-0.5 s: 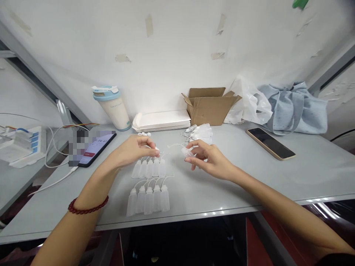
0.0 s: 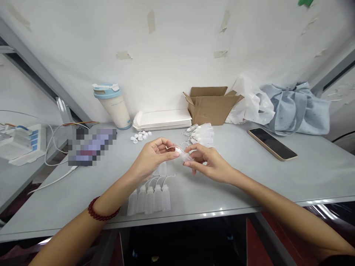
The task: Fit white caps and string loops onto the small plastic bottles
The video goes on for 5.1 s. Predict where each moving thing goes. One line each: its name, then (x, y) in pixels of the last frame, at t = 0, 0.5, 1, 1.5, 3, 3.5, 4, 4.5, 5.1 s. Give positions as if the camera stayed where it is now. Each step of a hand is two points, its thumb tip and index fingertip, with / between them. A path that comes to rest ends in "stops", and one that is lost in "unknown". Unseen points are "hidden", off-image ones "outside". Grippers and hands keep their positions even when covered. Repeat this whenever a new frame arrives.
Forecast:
small white cap: (178, 151) (179, 157) (180, 157) (181, 157) (181, 157) (183, 159) (180, 155) stops
left hand: (181, 154)/(173, 149) (183, 160)/(174, 152) (184, 160)/(178, 154) (184, 158)/(181, 159) (185, 157)/(185, 162) (186, 163)/(188, 163) (184, 153)/(183, 169) (183, 160)/(181, 169) (183, 154)/(179, 170)
right hand: (185, 164)/(185, 155) (186, 164)/(182, 156) (187, 158)/(183, 158) (188, 159)/(183, 157) (189, 156)/(191, 154) (190, 153)/(193, 154) (190, 156)/(189, 152) (191, 152)/(197, 164) (190, 159)/(188, 155)

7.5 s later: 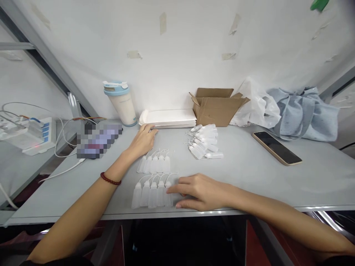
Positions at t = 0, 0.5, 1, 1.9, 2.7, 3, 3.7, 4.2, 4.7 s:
small translucent plastic bottle: (169, 195) (176, 192) (185, 166) (187, 157) (192, 155) stops
left hand: (153, 134)/(159, 132) (152, 133)/(158, 131) (155, 136)/(161, 137) (183, 153)/(183, 154) (187, 154)/(187, 157) (187, 153)/(187, 158) (187, 155)/(187, 157) (187, 152)/(181, 166) (187, 156)/(187, 160)
right hand: (178, 209)/(167, 192) (176, 208)/(172, 200) (184, 177)/(180, 175) (190, 162)/(191, 165) (194, 148)/(196, 153) (193, 148)/(195, 153) (192, 153)/(190, 161) (192, 157)/(189, 154) (193, 151)/(195, 161)

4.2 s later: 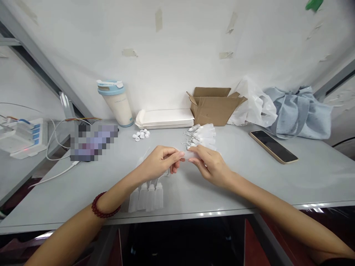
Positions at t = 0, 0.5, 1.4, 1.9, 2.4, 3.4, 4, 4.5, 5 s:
small translucent plastic bottle: (190, 155) (190, 154) (192, 158) (201, 145) hidden hidden hidden hidden hidden
small translucent plastic bottle: (159, 197) (159, 197) (159, 197) (159, 197) (159, 197) (168, 193) (188, 155) (186, 156) (191, 158)
small white cap: hidden hidden hidden hidden hidden hidden (168, 144) (179, 151) (181, 151)
left hand: (185, 153)/(179, 167) (186, 157)/(185, 161) (184, 161)/(185, 160) (145, 136)/(149, 134) (149, 137)/(152, 137) (152, 140)/(157, 141) (172, 144)/(170, 143) (181, 153)/(182, 150) (183, 155)/(183, 152)
right hand: (191, 158)/(187, 154) (191, 151)/(193, 161) (191, 152)/(195, 165) (197, 146)/(194, 144) (176, 200)/(164, 187) (166, 216)/(165, 196) (187, 168)/(183, 167) (189, 161)/(191, 164) (190, 154)/(196, 154)

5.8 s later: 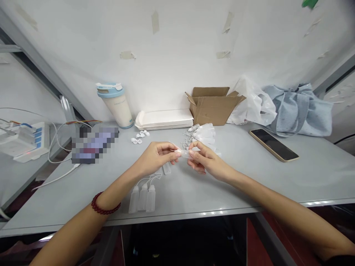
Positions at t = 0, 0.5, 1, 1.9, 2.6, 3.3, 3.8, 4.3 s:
small translucent plastic bottle: (188, 154) (190, 156) (189, 155) (192, 160) (189, 157) (194, 146) stops
small white cap: (179, 152) (181, 153) (181, 153) (184, 159) (183, 157) hidden hidden hidden
left hand: (183, 154)/(182, 156) (183, 154)/(181, 159) (183, 156)/(184, 160) (184, 161)/(182, 171) (185, 158)/(180, 169) (161, 143)/(163, 146) (135, 145)/(144, 141) (142, 142)/(143, 146)
right hand: (188, 150)/(190, 152) (189, 148)/(191, 154) (189, 151)/(196, 164) (188, 150)/(197, 166) (187, 162)/(184, 157) (193, 148)/(195, 146) (200, 141)/(196, 141) (194, 146)/(193, 138)

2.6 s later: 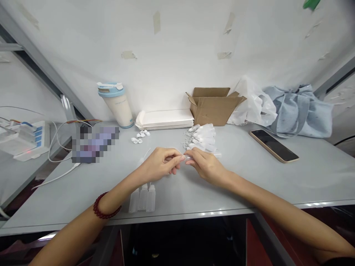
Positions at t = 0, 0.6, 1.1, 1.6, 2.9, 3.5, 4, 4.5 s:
small translucent plastic bottle: (190, 157) (195, 147) (194, 145) (194, 145) hidden hidden hidden hidden
small translucent plastic bottle: (167, 168) (167, 168) (167, 168) (167, 168) (189, 152) (182, 152) (185, 152) (186, 153)
small white cap: hidden hidden hidden hidden (170, 164) (174, 150) (177, 152) (178, 153)
left hand: (185, 158)/(180, 169) (162, 143)/(163, 146) (135, 145)/(144, 141) (142, 141)/(143, 146) (173, 166)/(174, 169) (178, 151)/(175, 158) (180, 155)/(181, 153) (181, 153)/(179, 160)
right hand: (188, 162)/(184, 157) (193, 148)/(195, 146) (201, 141)/(197, 142) (194, 146)/(194, 138) (187, 154)/(187, 154) (188, 151)/(191, 153) (190, 145)/(193, 151) (190, 145)/(193, 151)

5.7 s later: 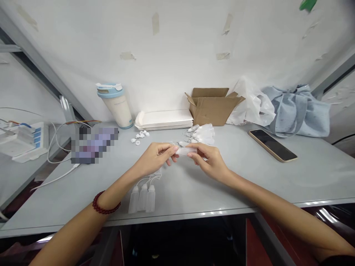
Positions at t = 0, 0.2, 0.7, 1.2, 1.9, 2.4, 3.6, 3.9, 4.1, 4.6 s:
small translucent plastic bottle: (187, 151) (187, 152) (187, 153) (186, 155) (190, 157) (202, 138) hidden hidden hidden hidden
small translucent plastic bottle: (150, 199) (150, 199) (150, 199) (150, 199) (150, 199) (150, 199) (150, 199) (157, 195) (164, 191) (176, 184)
left hand: (179, 147)/(178, 159) (181, 148)/(176, 163) (180, 153)/(181, 156) (182, 150)/(174, 167) (183, 157)/(181, 164) (136, 141)/(138, 142) (167, 146)/(169, 143) (168, 145)/(169, 145) stops
right hand: (188, 153)/(185, 149) (188, 155)/(185, 151) (189, 147)/(196, 160) (188, 159)/(182, 154) (187, 150)/(192, 163) (198, 139)/(195, 132) (166, 236)/(148, 214) (164, 228)/(149, 210) (163, 218)/(153, 204) (173, 194)/(178, 193)

